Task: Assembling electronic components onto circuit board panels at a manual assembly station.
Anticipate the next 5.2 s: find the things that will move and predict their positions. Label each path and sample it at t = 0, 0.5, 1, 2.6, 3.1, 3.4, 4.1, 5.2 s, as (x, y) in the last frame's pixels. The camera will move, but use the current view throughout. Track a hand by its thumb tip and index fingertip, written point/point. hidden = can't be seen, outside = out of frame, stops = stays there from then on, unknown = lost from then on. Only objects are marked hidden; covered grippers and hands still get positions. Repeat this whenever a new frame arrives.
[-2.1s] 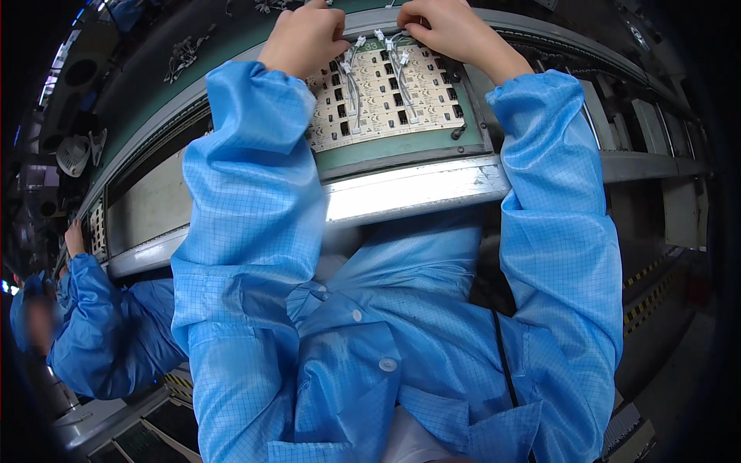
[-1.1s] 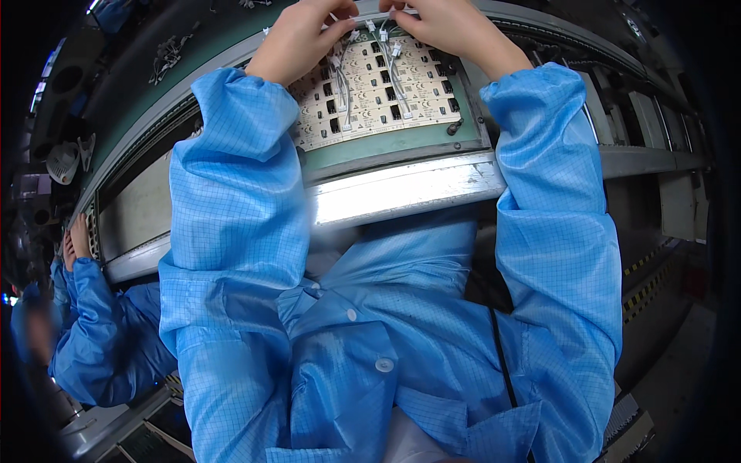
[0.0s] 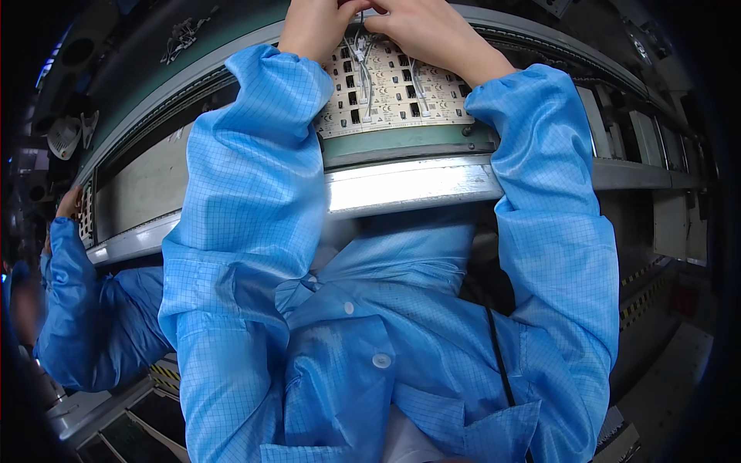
left hand: (363, 2)/outside (364, 9)/(357, 4) (387, 40)/(390, 32) (383, 29)/(381, 29) (384, 27)/(384, 25) (385, 29)/(385, 28) (379, 33)/(387, 32) (366, 37)/(378, 28)
right hand: (384, 28)/(381, 27) (388, 25)/(391, 21) (414, 37)/(414, 31) (447, 21)/(441, 19) (430, 23)/(432, 20) (434, 21)/(432, 17) (415, 20)/(412, 15) (443, 22)/(441, 21)

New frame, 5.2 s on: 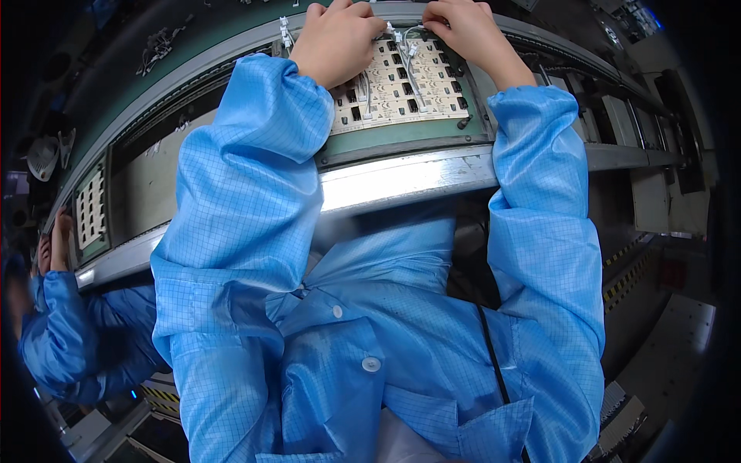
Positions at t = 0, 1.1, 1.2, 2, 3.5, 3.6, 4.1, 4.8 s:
left hand: (362, 39)/(372, 31) (317, 35)/(327, 33) (320, 38)/(329, 36) (358, 30)/(350, 33) (365, 36)/(369, 30) (367, 37)/(369, 30) (376, 28)/(379, 26) (373, 37)/(384, 35)
right hand: (433, 25)/(430, 24) (430, 19)/(421, 21) (428, 16)/(417, 17) (391, 27)/(389, 28) (402, 17)/(396, 14) (405, 20)/(405, 15) (396, 21)/(398, 19) (440, 26)/(431, 20)

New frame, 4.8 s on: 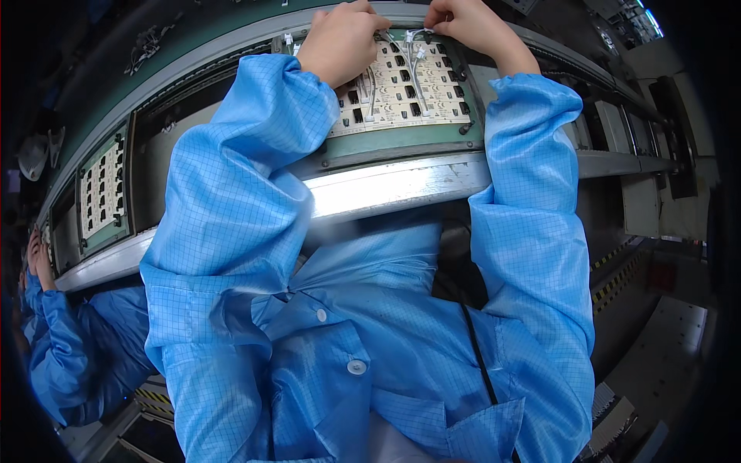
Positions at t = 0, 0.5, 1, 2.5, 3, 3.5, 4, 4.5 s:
green carrier tray with circuit board panel: (390, 89) (390, 89) (390, 89) (387, 85) (392, 86) (392, 86) (436, 78) (559, 99)
left hand: (371, 37)/(382, 35) (373, 32)/(388, 28) outside (265, 49)/(275, 40) unknown
right hand: (439, 28)/(430, 21) (438, 19)/(423, 16) (433, 26)/(428, 25) (443, 32)/(440, 26) (441, 18)/(432, 17) (306, 74)/(306, 30) (336, 81)/(309, 38) (526, 86)/(533, 45)

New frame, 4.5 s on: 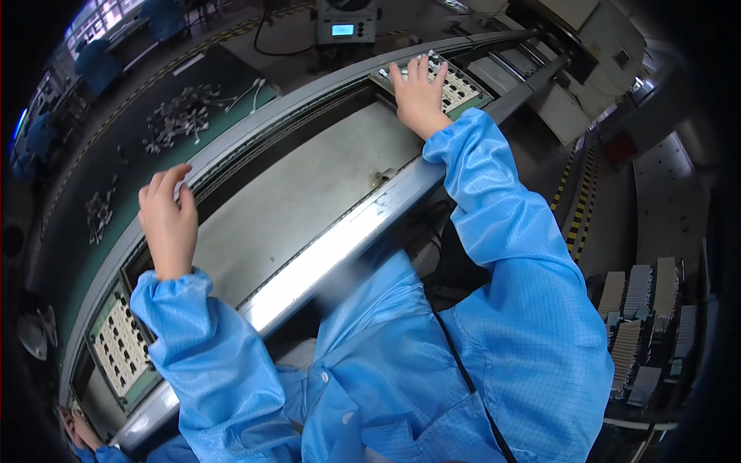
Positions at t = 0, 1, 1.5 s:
green carrier tray with circuit board panel: (438, 88) (503, 57) (508, 51)
left hand: (181, 186)/(186, 168) (101, 250)/(94, 240) (90, 320)/(80, 312)
right hand: (407, 97)/(394, 63) (505, 68)/(517, 50) (513, 61)/(521, 56)

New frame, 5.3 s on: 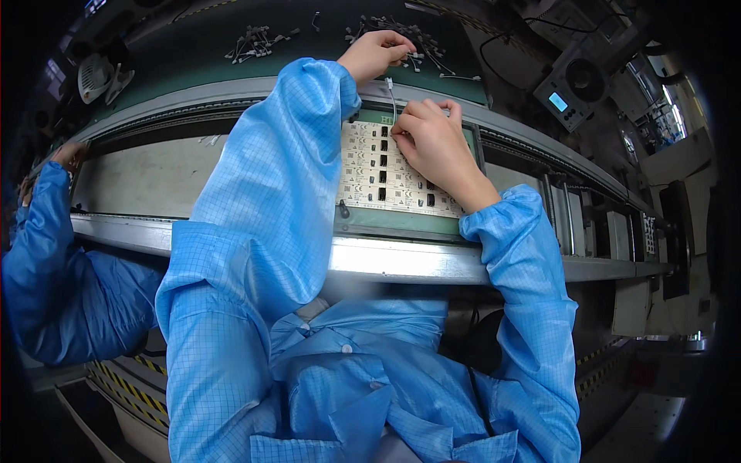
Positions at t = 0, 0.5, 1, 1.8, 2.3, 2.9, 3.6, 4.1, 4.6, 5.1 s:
gray wire with white connector: (411, 57) (417, 61) (341, 94) (350, 96) (355, 97) (353, 92) (349, 98) stops
gray wire with white connector: hidden hidden (408, 79) (459, 76) (468, 82) (499, 93) (443, 98) (440, 114) stops
gray wire with white connector: hidden hidden hidden hidden hidden hidden (344, 30) (367, 55) (344, 58) (342, 62)
left hand: (411, 50)/(416, 54) (408, 49)/(415, 46) (337, 109)/(337, 102) (336, 124)/(335, 121) (338, 123)/(335, 119) (345, 84)/(344, 81) (354, 24)/(353, 20) (354, 45)/(365, 40) (343, 80)/(347, 71) (357, 99)/(365, 89)
right hand: (399, 136)/(400, 135) (414, 144)/(398, 138) (416, 94)/(420, 91) (482, 66)/(480, 62) (492, 66)/(490, 62) (522, 93)/(515, 90) (446, 122)/(446, 117) (442, 140)/(443, 135) (451, 148)/(450, 144) (455, 143)/(455, 140)

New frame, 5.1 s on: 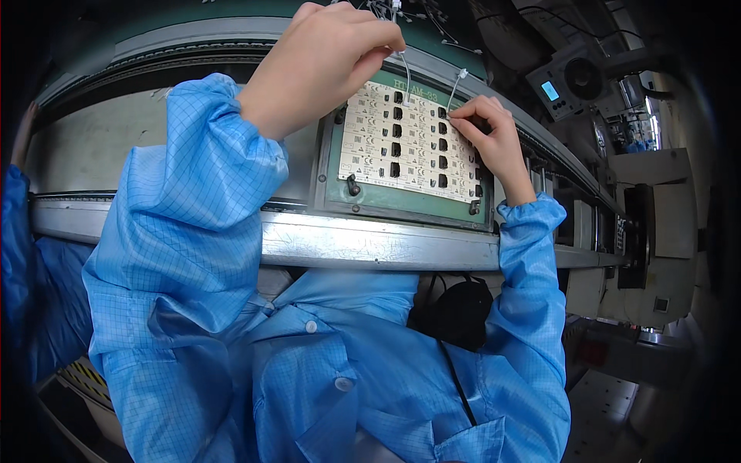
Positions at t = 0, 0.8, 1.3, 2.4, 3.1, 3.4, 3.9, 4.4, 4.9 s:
gray wire with white connector: (363, 14) (363, 21) (358, 66) (361, 72) (357, 72) (357, 72) (357, 72) hidden hidden
gray wire with white connector: hidden hidden (456, 33) (529, 66) (436, 91) (422, 90) (425, 92) (440, 93) (440, 93)
gray wire with white connector: hidden hidden hidden hidden hidden (386, 7) (390, 19) (367, 40) (365, 76)
left hand: (381, 59)/(393, 50) (368, 61)/(369, 59) (345, 108)/(344, 106) (342, 115)/(342, 106) outside outside outside (366, 78)/(363, 76) (348, 123)/(349, 121)
right hand: (457, 121)/(456, 117) (465, 80)/(459, 69) (454, 47)/(455, 42) (494, 69)/(494, 69) (412, 115)/(416, 109) (414, 117)/(416, 111) (416, 117)/(420, 112) (417, 86)/(414, 82) (419, 17)/(429, 27)

